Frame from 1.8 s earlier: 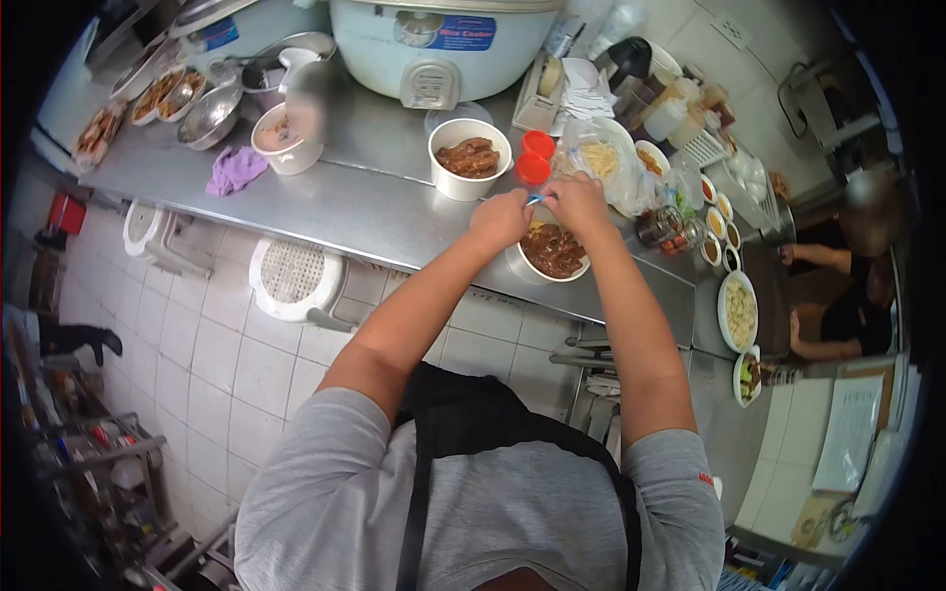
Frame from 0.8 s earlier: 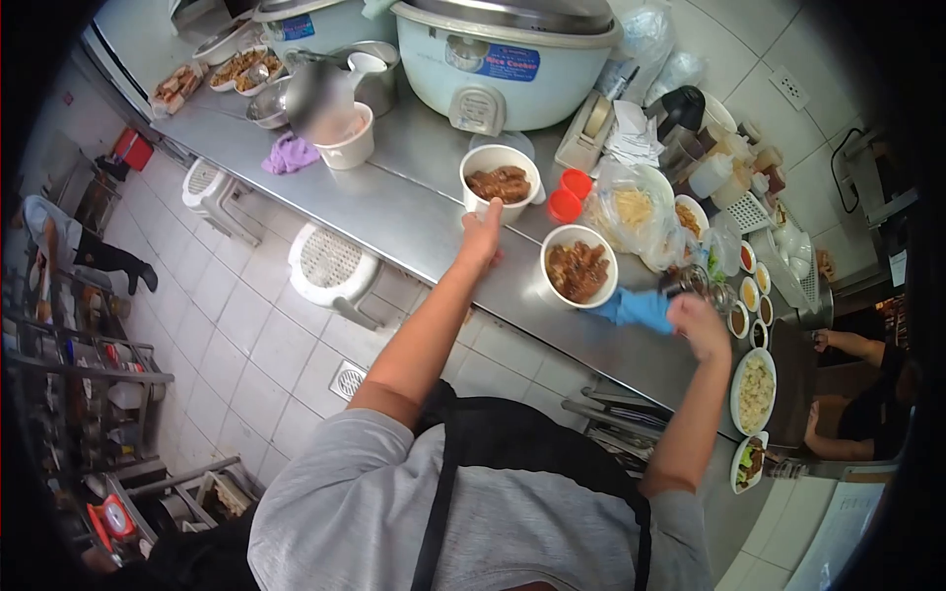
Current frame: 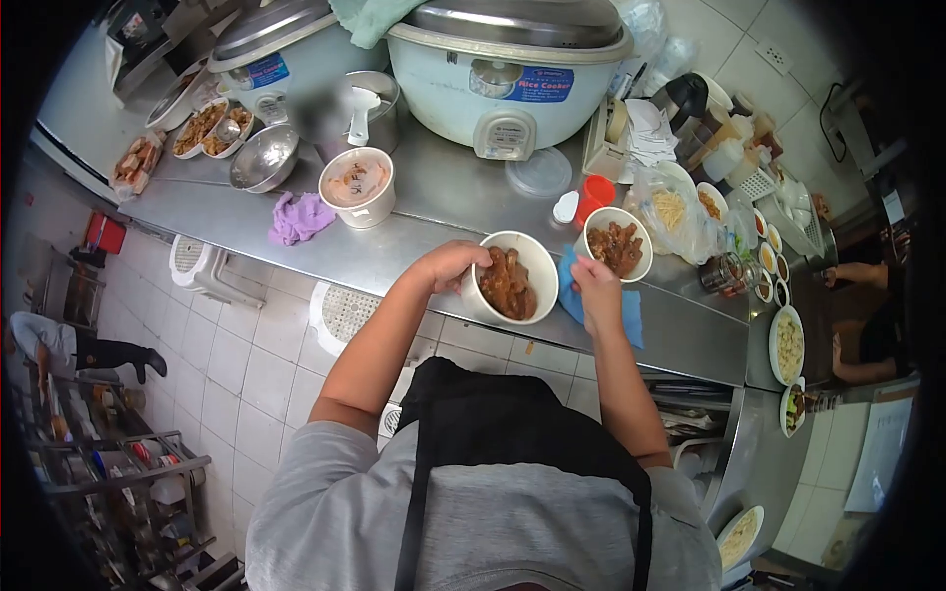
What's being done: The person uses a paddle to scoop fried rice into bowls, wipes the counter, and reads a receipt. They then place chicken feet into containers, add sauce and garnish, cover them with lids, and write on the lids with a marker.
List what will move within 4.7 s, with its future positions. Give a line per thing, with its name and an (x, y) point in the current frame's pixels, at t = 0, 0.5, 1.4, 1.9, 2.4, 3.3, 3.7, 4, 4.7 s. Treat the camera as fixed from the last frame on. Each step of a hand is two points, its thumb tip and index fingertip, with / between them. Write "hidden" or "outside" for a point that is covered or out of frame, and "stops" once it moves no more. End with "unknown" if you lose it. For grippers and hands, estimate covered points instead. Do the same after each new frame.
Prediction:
white paper bowl of chicken feet: (510, 279) (523, 298) (522, 285) (513, 251) (474, 207) (684, 266) (701, 287) stops
blue cloth: (600, 303) (601, 297) (573, 310) (575, 297) (586, 292) (565, 289) stops
metal sauce spoon: hidden hidden hidden hidden hidden hidden (746, 267) (746, 273) (737, 286)
left hand: (489, 260)/(493, 263) (514, 267)/(515, 275) (501, 259)/(506, 272) (481, 238)/(490, 250) (455, 216)/(477, 222) (682, 265)/(676, 267) (702, 287)/(691, 289) (706, 289)/(693, 291) (707, 289)/(699, 290)
right hand: (572, 266)/(573, 257) (543, 257)/(548, 254) (523, 237)/(522, 231) (543, 220)/(547, 217) (537, 252)/(539, 250) (741, 258)/(740, 261) (759, 258)/(754, 261) (770, 273)/(760, 271) (761, 288)/(757, 285)

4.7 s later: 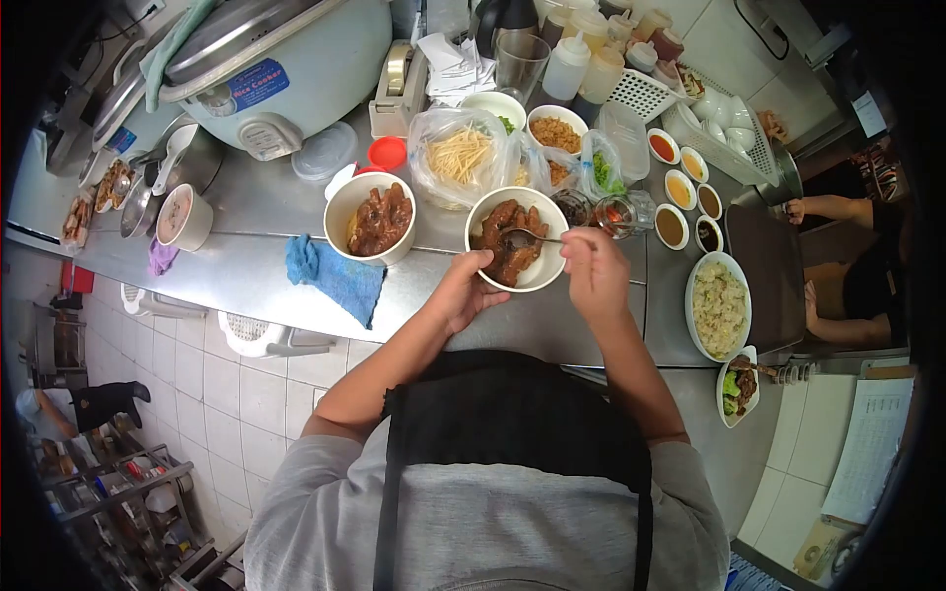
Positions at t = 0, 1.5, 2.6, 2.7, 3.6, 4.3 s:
white paper bowl of chicken feet: (371, 219) (371, 219) (371, 219) (371, 219) (371, 219) (499, 251)
white paper bowl of chicken feet: (516, 239) (527, 247) (244, 213) (235, 214) (241, 208) (241, 208)
metal sauce spoon: (532, 239) (595, 203) hidden hidden (578, 206) (587, 215)
metal chili oil spoon: hidden (656, 237) (355, 153) (477, 153) hidden hidden
left hand: (488, 251)/(504, 250) (499, 255)/(513, 256) (219, 227)/(245, 224) (213, 225)/(237, 223) (344, 208)/(350, 224) (475, 253)/(452, 232)
right hand: (578, 238)/(572, 233) (692, 252)/(684, 268) (400, 155)/(392, 193) (520, 150)/(502, 186) (588, 184)/(592, 191) (634, 202)/(618, 205)

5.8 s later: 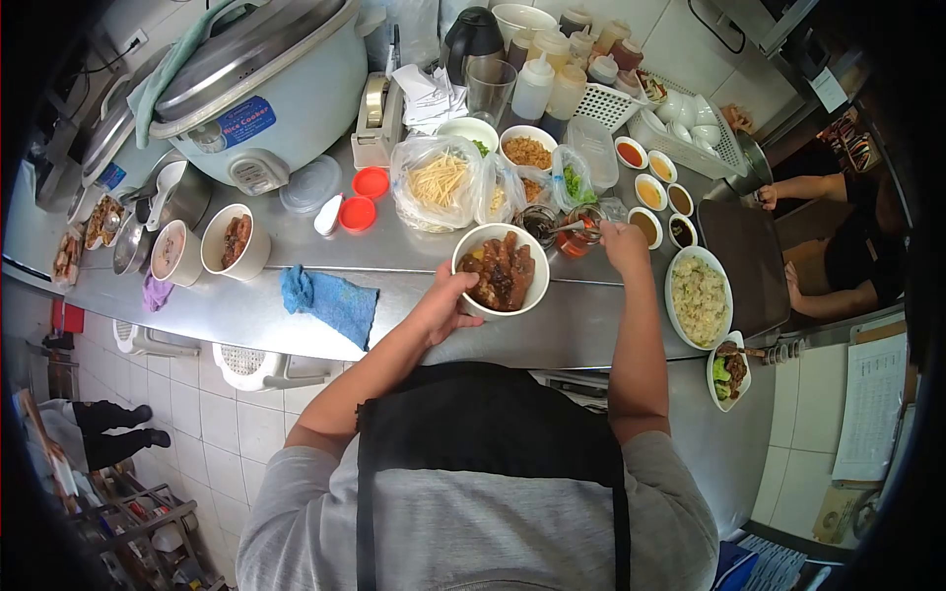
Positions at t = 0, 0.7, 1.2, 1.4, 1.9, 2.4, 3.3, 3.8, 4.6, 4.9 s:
white paper bowl of chicken feet: (500, 270) (509, 266) (490, 253) (457, 255) (377, 243) (383, 248) stops
metal chili oil spoon: hidden (617, 234) (533, 250) (621, 204) hidden hidden hidden hidden hidden hidden
white bowl of meatball soup on a saucer: hidden (66, 433) (66, 433) (66, 433) (66, 433) (66, 433) (173, 324) (181, 302) (663, 358) (688, 392)
left hand: (476, 275)/(468, 262) (487, 270)/(477, 256) (460, 260)/(454, 243) (433, 264)/(430, 246) (347, 246)/(352, 259) (101, 334)/(113, 331) (201, 304)/(225, 312) (196, 256)/(227, 265) (592, 263)/(595, 289) (643, 331)/(633, 341)
right hand: (602, 222)/(609, 239) (653, 249)/(643, 270) (576, 270)/(577, 284) (655, 228)/(646, 245) (613, 172)/(618, 173) (270, 300)/(276, 300) (278, 305)/(284, 288) (301, 300)/(309, 277) (686, 375)/(672, 356) (718, 415)/(706, 402)

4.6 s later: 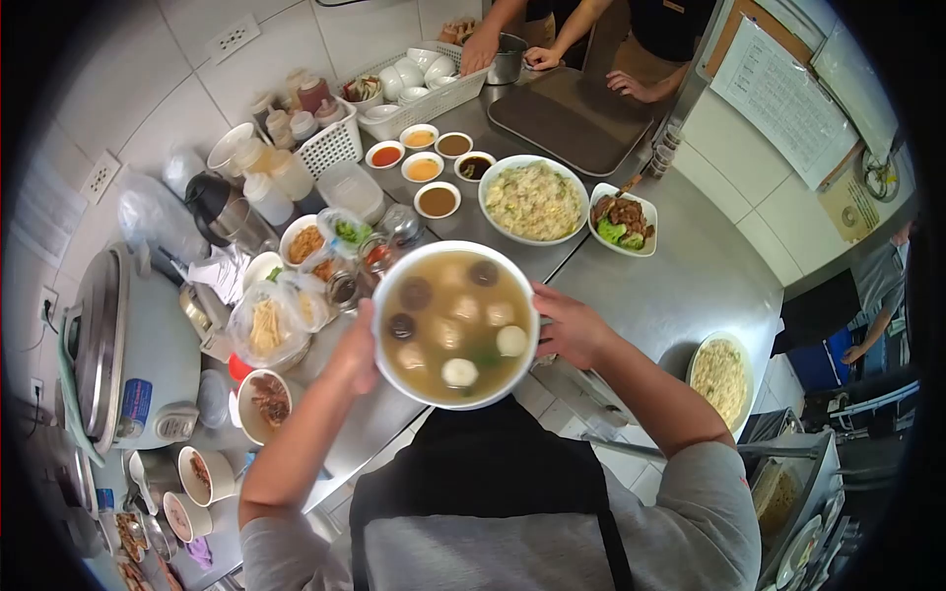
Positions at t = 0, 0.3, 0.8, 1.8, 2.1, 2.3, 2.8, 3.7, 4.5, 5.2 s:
white bowl of meatball soup on a saucer: (454, 324) (572, 293) (602, 276) stops
pinch of chopped green onion: hidden hidden hidden hidden hidden hidden (321, 221) (616, 282) (615, 294) (615, 294)
pinch of ginger strips: hidden hidden hidden hidden hidden (255, 323) (251, 233) (295, 215) (628, 256) hidden
left hand: (368, 297)/(402, 304) (496, 280)/(505, 291) (550, 255)/(550, 267) (265, 320)/(257, 322) (263, 321)/(258, 324) (261, 322)/(257, 326) (255, 231)/(257, 232) (303, 217)/(303, 217) (613, 261)/(618, 258) (590, 297)/(595, 252)
right hand: (530, 294)/(516, 285) (630, 274)/(615, 272) (644, 264)/(634, 254) (345, 176)/(344, 168) (269, 270)/(269, 269) (270, 283)/(270, 281) (281, 216)/(282, 216) (607, 261)/(613, 240) (652, 251)/(645, 249) (609, 277)/(623, 272)

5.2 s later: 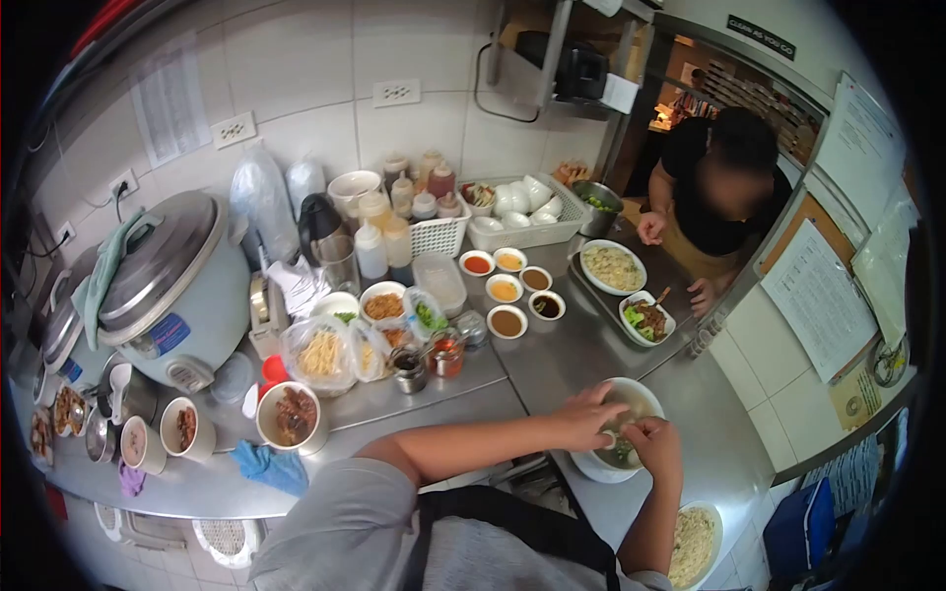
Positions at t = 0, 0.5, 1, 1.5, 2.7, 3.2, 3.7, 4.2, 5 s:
paper receipt: hidden outside outside hidden (353, 447) (356, 444) (491, 262) (612, 1) hidden
left hand: (606, 440)/(622, 406) (387, 474)/(393, 468) (382, 437)/(384, 441) (373, 520)/(380, 527) (380, 475)/(370, 447) (382, 476)/(371, 447) (372, 464)/(349, 436) (374, 466)/(352, 437) (349, 452)/(339, 446)
right hand: (626, 428)/(637, 427) (553, 266)/(555, 259) (580, 31)/(586, 14) (588, 48)/(602, 41) (375, 488)/(379, 463) (394, 448)/(407, 441) (511, 267)/(503, 245) (620, 22)/(629, 8) (584, 222)/(583, 220)

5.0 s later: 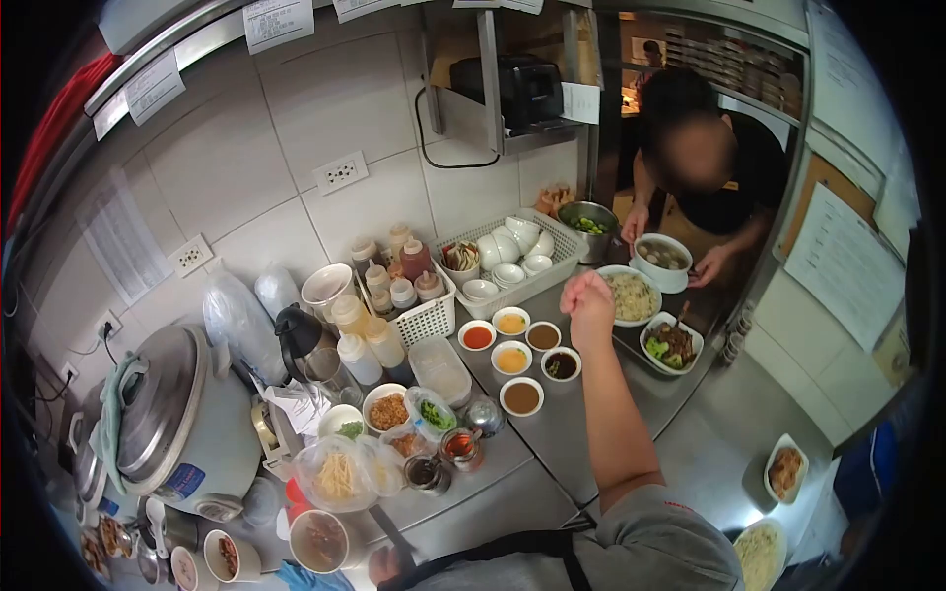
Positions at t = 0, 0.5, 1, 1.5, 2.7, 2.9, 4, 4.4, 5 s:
left hand: (391, 553)/(380, 547) (400, 568)/(394, 556) (405, 568)/(397, 551) outside/(410, 575) outside/(455, 590) outside outside outside outside
right hand: (577, 290)/(576, 289) (539, 492)/(529, 492) outside/(534, 590) outside/(426, 583) (511, 535)/(507, 529) (514, 528)/(514, 527) (437, 573)/(428, 568) (428, 467)/(412, 464) (399, 312)/(401, 308)

